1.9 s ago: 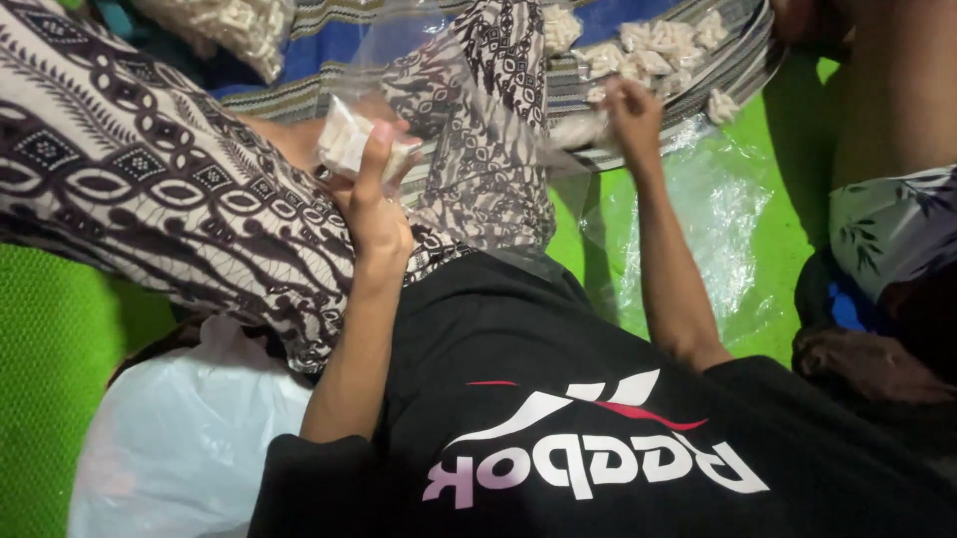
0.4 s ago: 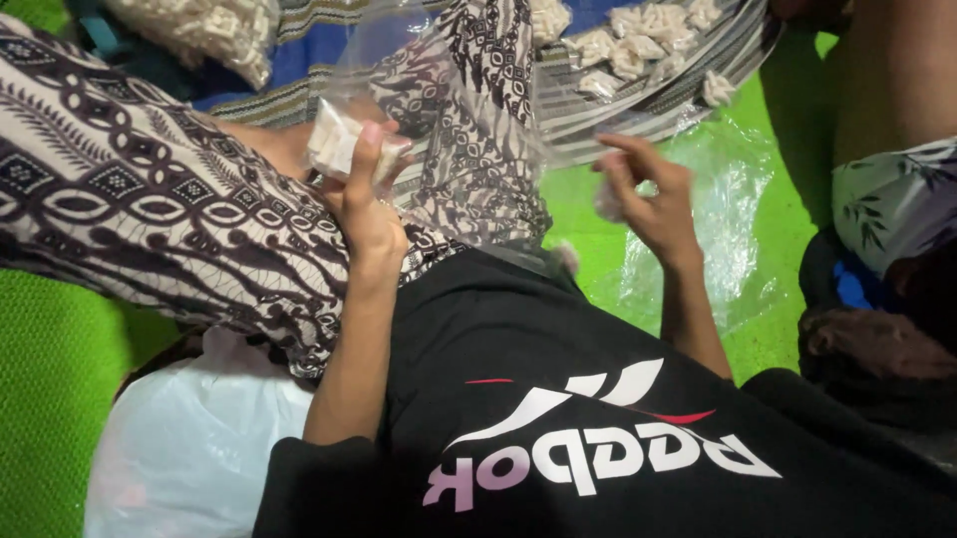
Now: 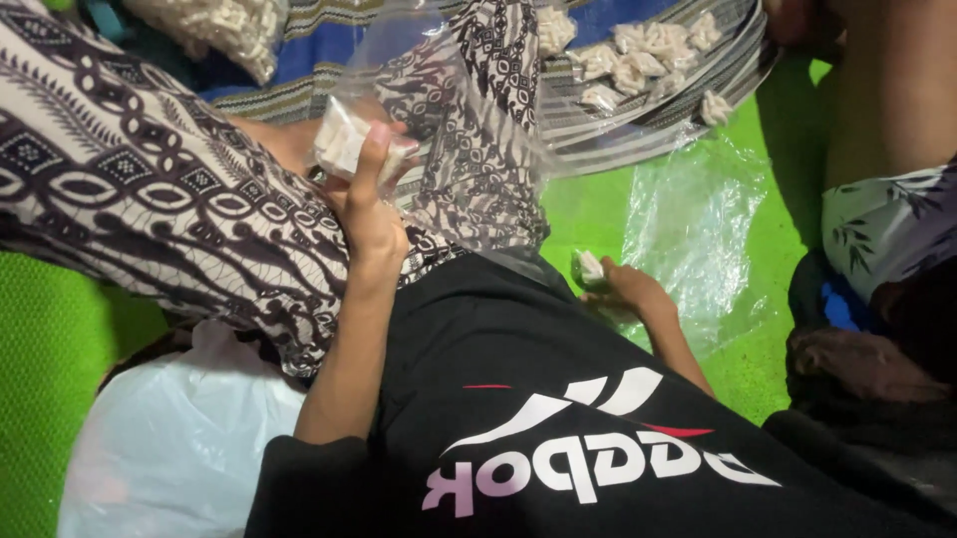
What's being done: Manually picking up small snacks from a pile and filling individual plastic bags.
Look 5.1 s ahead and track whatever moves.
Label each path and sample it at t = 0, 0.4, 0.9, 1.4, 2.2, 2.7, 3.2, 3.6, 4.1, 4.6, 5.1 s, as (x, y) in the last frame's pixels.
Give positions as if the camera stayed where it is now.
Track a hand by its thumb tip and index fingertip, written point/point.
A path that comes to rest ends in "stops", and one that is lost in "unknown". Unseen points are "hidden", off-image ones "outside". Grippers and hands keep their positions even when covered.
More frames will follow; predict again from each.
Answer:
clear plastic bag holding snack packets: (411, 146) (418, 151) (403, 141) (428, 146) (431, 147) (431, 146) (433, 145) (418, 145) (422, 152) (421, 159) (427, 161)
small packet of white snacks: (589, 269) (555, 221) (591, 151) (666, 131) (793, 217) (826, 241) (680, 147) (599, 186) (604, 206) (627, 198) (598, 231)
small packet of white snacks: hidden hidden hidden (648, 175) (753, 219) (776, 227) (652, 195) (588, 220) (589, 241) (566, 253) (566, 253)
empty clear plastic bag: (628, 138) (628, 138) (648, 75) (634, 103) (826, 144) (807, 172) (729, 227) stops
right hand: (591, 307)/(605, 284) (561, 243)/(563, 220) (586, 178)/(595, 137) (644, 139)/(659, 136) (793, 201)/(779, 222) (816, 213)/(817, 227) (659, 150)/(699, 121) (601, 179)/(600, 177) (603, 200)/(611, 194) (629, 198)/(628, 195) (603, 225)/(600, 216)

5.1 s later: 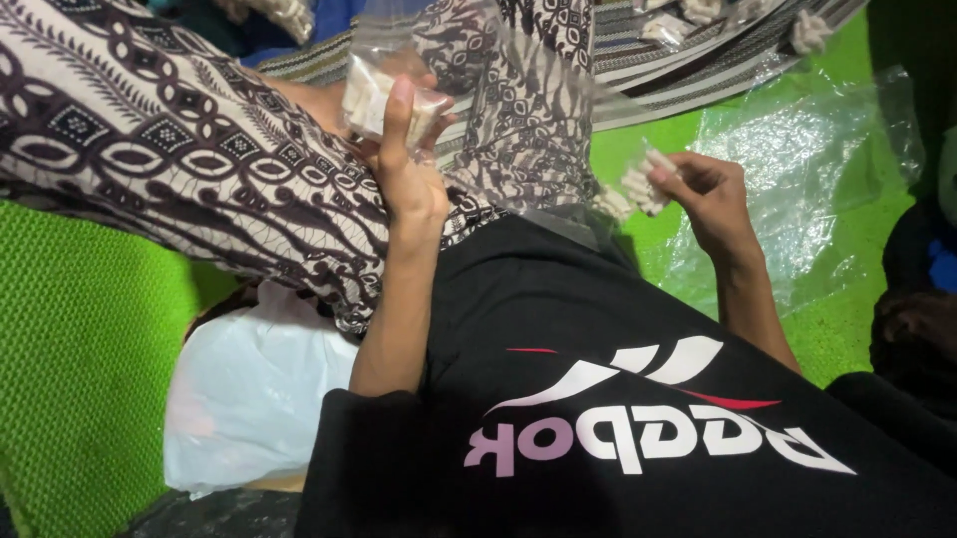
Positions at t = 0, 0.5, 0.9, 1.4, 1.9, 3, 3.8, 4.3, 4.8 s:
clear plastic bag holding snack packets: (456, 112) (461, 119) (490, 123) (536, 90) (568, 107) (557, 133) (508, 85) (542, 80) (586, 83)
small packet of white snacks: (648, 182) (620, 176) (587, 129) (577, 63) (602, 99) (515, 115) (422, 74) (453, 81) (492, 86)
small packet of white snacks: (610, 203) (610, 203) (610, 203) (610, 203) (610, 203) (610, 203) (617, 205) (678, 138) (783, 23)
left hand: (405, 90)/(390, 67) (400, 90)/(406, 69) (434, 94)/(435, 69) (488, 110)/(486, 74) (538, 186)/(527, 118) (543, 131)/(546, 109) (422, 89)/(458, 65) (460, 94)/(483, 67) (501, 109)/(512, 67)
right hand: (653, 176)/(650, 166) (640, 196)/(622, 152) (602, 155)/(589, 102) (572, 87)/(591, 19) (610, 127)/(613, 49) (605, 138)/(556, 101) (618, 214)/(629, 187) unknown

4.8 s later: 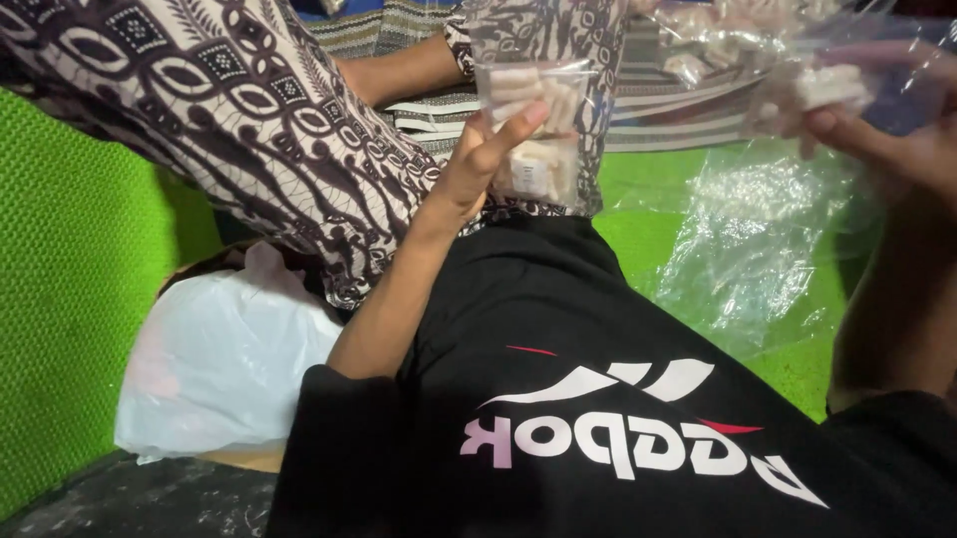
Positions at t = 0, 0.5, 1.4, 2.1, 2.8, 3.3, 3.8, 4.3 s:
clear plastic bag holding snack packets: (621, 112) (638, 122) (612, 144) (617, 142) (621, 141) (630, 146) stops
small packet of white snacks: (535, 99) (568, 113) (562, 142) (564, 154) (560, 155) (564, 157) (563, 160) (556, 159)
small packet of white snacks: (815, 90) (670, 112) (576, 119) (561, 125) (559, 125) stops
left hand: (544, 122)/(555, 84) (578, 140)/(585, 96) (574, 142)/(577, 128) (595, 166)/(591, 144) (589, 167)/(586, 147) (577, 149)/(583, 142) (580, 153)/(575, 157) (582, 162)/(579, 133)
right hand: (816, 124)/(818, 64) (680, 135)/(696, 86) (593, 165)/(604, 103) (593, 149)/(588, 120) (602, 158)/(600, 130) (597, 153)/(578, 121) (586, 162)/(571, 121) (599, 154)/(595, 126)

